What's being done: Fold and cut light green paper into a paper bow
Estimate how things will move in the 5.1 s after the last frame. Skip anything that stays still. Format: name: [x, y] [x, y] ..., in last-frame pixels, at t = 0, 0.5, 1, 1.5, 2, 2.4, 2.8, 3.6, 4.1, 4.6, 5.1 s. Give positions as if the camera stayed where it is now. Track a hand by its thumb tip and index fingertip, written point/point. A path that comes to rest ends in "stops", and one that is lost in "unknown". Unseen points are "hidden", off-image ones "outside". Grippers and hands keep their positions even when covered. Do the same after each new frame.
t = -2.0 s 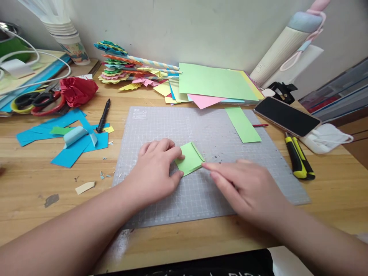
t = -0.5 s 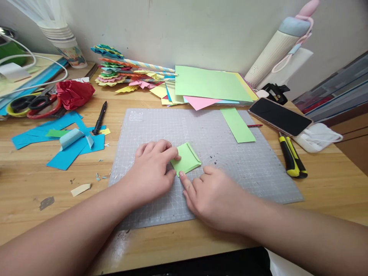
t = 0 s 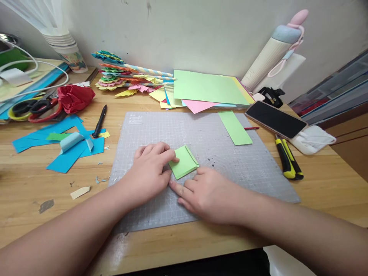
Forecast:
folded light green paper square: [183, 163] [186, 161] [186, 136] [181, 141] [186, 143] [191, 144] [189, 146] [187, 139] [188, 142] stops
left hand: [165, 170]/[176, 166] [185, 177]/[180, 175] [166, 149]/[157, 155] [183, 157]/[175, 176] [189, 164]/[186, 182] [191, 164]/[189, 182] [193, 165]/[187, 183] [186, 158]/[181, 167] [187, 161]/[179, 172] [183, 157]/[172, 171] [176, 151]/[173, 169]
right hand: [181, 199]/[172, 186] [198, 161]/[202, 166] [190, 144]/[197, 158] [186, 153]/[186, 169] [190, 158]/[192, 178] [191, 160]/[191, 181] [187, 163]/[188, 185] [185, 158]/[189, 178] [180, 167]/[187, 180] [183, 166]/[185, 183] [185, 163]/[186, 181]

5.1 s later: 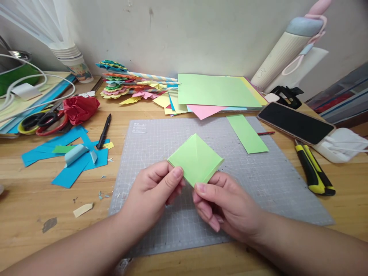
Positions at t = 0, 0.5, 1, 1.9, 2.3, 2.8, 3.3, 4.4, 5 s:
folded light green paper square: [195, 159] [198, 158] [191, 148] [203, 171] [196, 178] [207, 185] [207, 187] [203, 196] [205, 189]
left hand: [183, 169]/[180, 188] [183, 166]/[178, 174] [182, 166]/[179, 161] [186, 165]/[178, 176] [183, 166]/[185, 170] [191, 173]/[188, 179] [192, 176]/[189, 183] [185, 171]/[180, 192] [187, 176]/[180, 196]
right hand: [194, 183]/[196, 204] [196, 183]/[202, 200] [198, 162]/[199, 176] [190, 185]/[184, 195] [196, 171]/[196, 165] [195, 177]/[200, 181] [196, 180]/[201, 184] [192, 182]/[202, 187] [198, 175]/[205, 185]

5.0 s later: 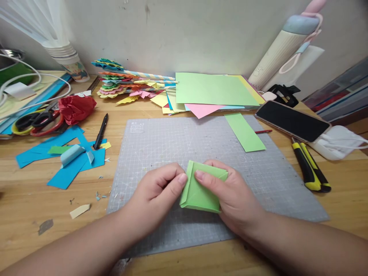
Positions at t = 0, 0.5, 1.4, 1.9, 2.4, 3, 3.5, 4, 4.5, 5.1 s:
folded light green paper square: [202, 188] [196, 171] [191, 160] [194, 172] [188, 176] [188, 186] [181, 191] [190, 179] [190, 176] [176, 185]
left hand: [184, 176]/[177, 195] [177, 165]/[171, 185] [168, 154]/[165, 172] [175, 155]/[164, 171] [174, 156]/[160, 172] [175, 163]/[167, 158] [169, 174]/[171, 164] [185, 185]/[192, 177] [179, 172]/[182, 174] [159, 185]/[151, 197]
right hand: [195, 174]/[202, 184] [201, 160]/[198, 166] [208, 151]/[207, 167] [228, 159]/[196, 179] [201, 174]/[200, 152] [192, 170]/[202, 168] [192, 177]/[193, 176] [195, 169]/[197, 174] [201, 168]/[196, 171] [204, 176]/[202, 187]

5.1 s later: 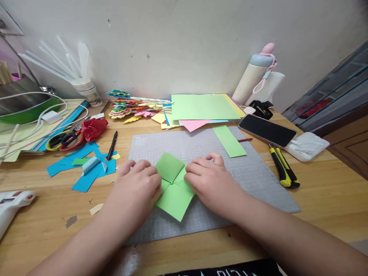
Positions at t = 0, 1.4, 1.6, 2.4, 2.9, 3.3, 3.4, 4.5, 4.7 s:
left hand: [160, 185]/[153, 194] [172, 195]/[171, 181] [172, 196]/[172, 180] [170, 194]/[171, 181] [172, 195]/[172, 180] [171, 196]/[172, 180] [171, 196]/[172, 180] [170, 195]/[170, 178] [168, 192]/[169, 176]
right hand: [194, 177]/[193, 186] [178, 192]/[173, 188] [182, 181]/[177, 187] [177, 193]/[173, 189] [176, 193]/[172, 189] [177, 193]/[173, 189] [177, 195]/[173, 190] [183, 196]/[176, 196] [181, 202]/[172, 198]

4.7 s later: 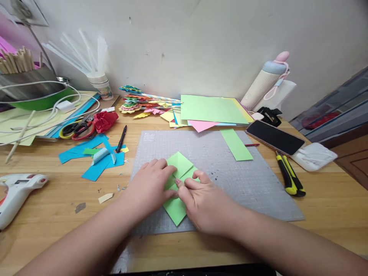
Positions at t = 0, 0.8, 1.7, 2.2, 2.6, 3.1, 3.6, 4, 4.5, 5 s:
folded light green paper square: [177, 186] [178, 183] [177, 183] [178, 184] [177, 185] [180, 182] [181, 181] stops
left hand: [174, 188]/[176, 173] [174, 198]/[179, 179] [174, 202]/[177, 180] [173, 202]/[173, 183] [156, 182]/[156, 173] [179, 202]/[178, 206] [172, 197]/[180, 181] [172, 197]/[180, 181] [174, 195]/[182, 180] [185, 195]/[183, 181]
right hand: [188, 198]/[178, 194] [188, 197]/[181, 193] [192, 193]/[186, 193] [193, 186]/[192, 190] [188, 192]/[180, 188] [192, 177]/[188, 179] [191, 181]/[181, 177] [189, 189]/[182, 185] [208, 196]/[199, 195] [196, 188]/[184, 180]

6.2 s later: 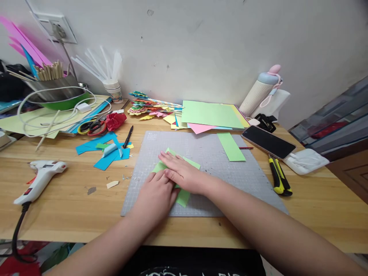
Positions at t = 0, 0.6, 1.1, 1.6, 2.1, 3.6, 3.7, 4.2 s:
folded light green paper square: [178, 175] [172, 177] [172, 177] [173, 179] [176, 176] [184, 169] stops
left hand: [178, 188]/[175, 181] [162, 200]/[166, 193] [158, 190]/[160, 179] [159, 181]/[161, 168] [174, 199]/[175, 176] [177, 174]/[184, 172] stops
right hand: [164, 172]/[158, 158] [157, 185]/[157, 162] [157, 184]/[157, 163] [162, 179]/[160, 157] [188, 202]/[175, 166] [188, 175]/[183, 169] [188, 175]/[183, 169] [198, 163]/[190, 159]

